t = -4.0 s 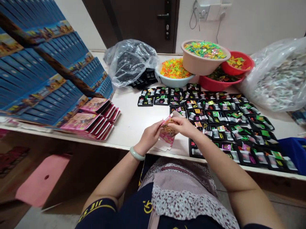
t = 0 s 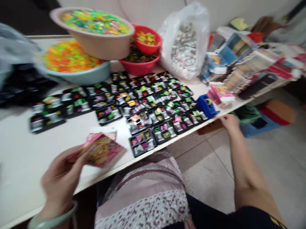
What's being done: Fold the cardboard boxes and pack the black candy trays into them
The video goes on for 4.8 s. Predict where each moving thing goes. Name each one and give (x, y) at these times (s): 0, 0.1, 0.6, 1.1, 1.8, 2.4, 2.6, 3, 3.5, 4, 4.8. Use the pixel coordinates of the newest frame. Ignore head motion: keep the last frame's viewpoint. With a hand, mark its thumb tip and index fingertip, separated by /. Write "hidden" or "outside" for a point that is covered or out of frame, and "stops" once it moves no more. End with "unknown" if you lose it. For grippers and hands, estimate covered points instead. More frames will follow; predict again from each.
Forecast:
pink printed cardboard box: (102, 150) (101, 153) (97, 160) (84, 158) (77, 165) (75, 167) (70, 169) (69, 170) (68, 170) (63, 177) (59, 174)
black candy tray: (142, 142) (142, 142) (142, 142) (142, 146) (133, 152) (133, 152) (129, 153) (129, 154) (129, 153) (104, 162) (103, 155)
left hand: (89, 151)/(82, 147) (90, 158)/(83, 154) (93, 164)/(99, 149) (58, 174)/(60, 168) (106, 156)/(100, 154) (98, 166)/(97, 169) (93, 170)/(93, 172) (91, 172)/(91, 175) (89, 173)/(88, 177) (72, 175)/(71, 182) (82, 166)/(80, 172)
right hand: (219, 118)/(222, 120) (208, 118)/(208, 120) (97, 152)/(99, 136) (147, 156)/(146, 156) (131, 164)/(127, 161) (138, 160)/(125, 156) (131, 163)/(119, 156) (130, 164)/(123, 163) (135, 162)/(120, 163) (112, 173)/(94, 172) (101, 170)/(91, 165)

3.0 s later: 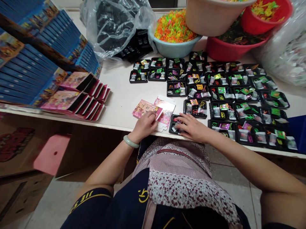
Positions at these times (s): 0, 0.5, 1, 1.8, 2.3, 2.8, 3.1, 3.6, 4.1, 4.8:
black candy tray: (181, 125) (180, 124) (164, 120) (161, 114) (163, 114) (163, 115) (163, 114) (164, 115) (164, 114) (156, 113)
left hand: (156, 121)/(156, 123) (155, 121)/(154, 123) (151, 115)/(148, 119) (153, 113)/(151, 117) (154, 114)/(151, 117) (154, 114)/(152, 117) (154, 114)/(152, 117) (155, 113)/(151, 117) (155, 114)/(152, 117) (151, 113)/(148, 117)
right hand: (182, 133)/(176, 129) (184, 134)/(174, 127) (169, 131)/(159, 122) (158, 124)/(154, 117) (163, 119)/(161, 118) (160, 117)/(157, 116) (161, 117)/(158, 117) (171, 115)/(167, 116) (166, 119)/(166, 121) (168, 110)/(165, 106)

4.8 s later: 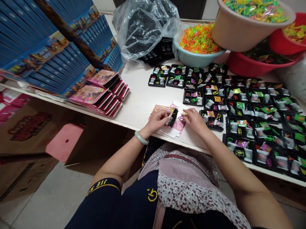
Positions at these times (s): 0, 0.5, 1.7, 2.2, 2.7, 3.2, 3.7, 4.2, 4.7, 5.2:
pink printed cardboard box: (162, 115) (163, 114) (161, 117) (160, 115) (113, 75) (80, 94) (84, 90) stops
pink printed cardboard box: hidden hidden hidden hidden (149, 134) (149, 134) (176, 121) (190, 114) (193, 119) (195, 122)
black candy tray: (172, 118) (170, 116) (165, 121) hidden hidden hidden hidden hidden hidden hidden
left hand: (169, 118)/(166, 121) (165, 116)/(161, 120) (161, 116)/(158, 118) (160, 113)/(157, 116) (117, 79)/(110, 86) (94, 103)/(94, 107) (176, 126)/(175, 116) (174, 118)/(177, 108) (178, 118)/(179, 112) (180, 125)/(178, 109)
right hand: (183, 116)/(181, 112) (182, 121)/(182, 119) (171, 122)/(165, 117) (169, 124)/(161, 118) (129, 97)/(114, 81) (115, 116)/(107, 110) (178, 117)/(178, 110) (179, 113)/(178, 114) (193, 123)/(208, 106) (194, 128)/(197, 116)

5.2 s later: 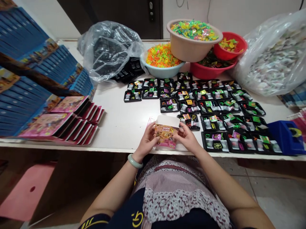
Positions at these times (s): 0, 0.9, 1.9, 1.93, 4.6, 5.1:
pink printed cardboard box: (166, 134) (178, 139) (165, 137) (164, 137) (233, 135) (186, 139)
left hand: (160, 138)/(155, 122) (170, 143)/(172, 144) (162, 132)/(162, 125) (162, 134)/(162, 128) (176, 130)/(175, 126) (179, 138)/(189, 130)
right hand: (174, 137)/(175, 124) (163, 141)/(160, 136) (177, 131)/(176, 127) (176, 133)/(176, 130) (269, 147)/(264, 147) (181, 131)/(182, 118)

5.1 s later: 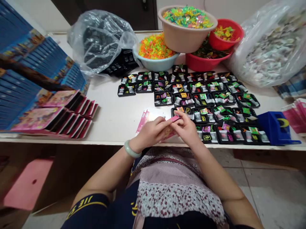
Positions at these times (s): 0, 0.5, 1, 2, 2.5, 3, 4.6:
pink printed cardboard box: (168, 128) (152, 117) (141, 115) (133, 120) (134, 120) (135, 121) hidden
black candy tray: (183, 115) (182, 115) (175, 119) (152, 122) (153, 123) (155, 125) hidden
left hand: (167, 129)/(177, 121) (139, 117)/(139, 114) (161, 121)/(154, 115) (143, 123)/(141, 127) (144, 123)/(142, 127) (147, 125)/(145, 129) unknown
right hand: (170, 122)/(172, 110) (182, 123)/(180, 123) (174, 128)/(171, 118) (152, 131)/(146, 123) (146, 132)/(143, 125) (158, 132)/(155, 130) (161, 144)/(156, 144)

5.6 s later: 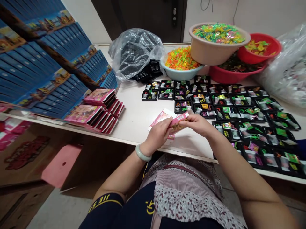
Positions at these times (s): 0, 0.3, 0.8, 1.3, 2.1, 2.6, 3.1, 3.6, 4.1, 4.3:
pink printed cardboard box: (178, 122) (181, 123) (186, 137) (187, 136) (193, 127) (199, 129) (196, 128) (208, 137) (198, 124) (184, 125)
left hand: (170, 128)/(174, 119) (170, 126)/(170, 119) (181, 133)/(181, 124) (185, 132)/(183, 129) (185, 122)/(184, 118) (192, 123)/(193, 120) (190, 121)/(190, 119) (199, 135)/(210, 124) (189, 123)/(193, 115) (173, 123)/(172, 120)
right hand: (178, 123)/(177, 123) (185, 127)/(193, 112) (194, 138)/(195, 127) (197, 134)/(198, 134) (255, 141)/(255, 134) outside outside (232, 147)/(225, 140) (219, 138)/(219, 129) (228, 155)/(227, 155)

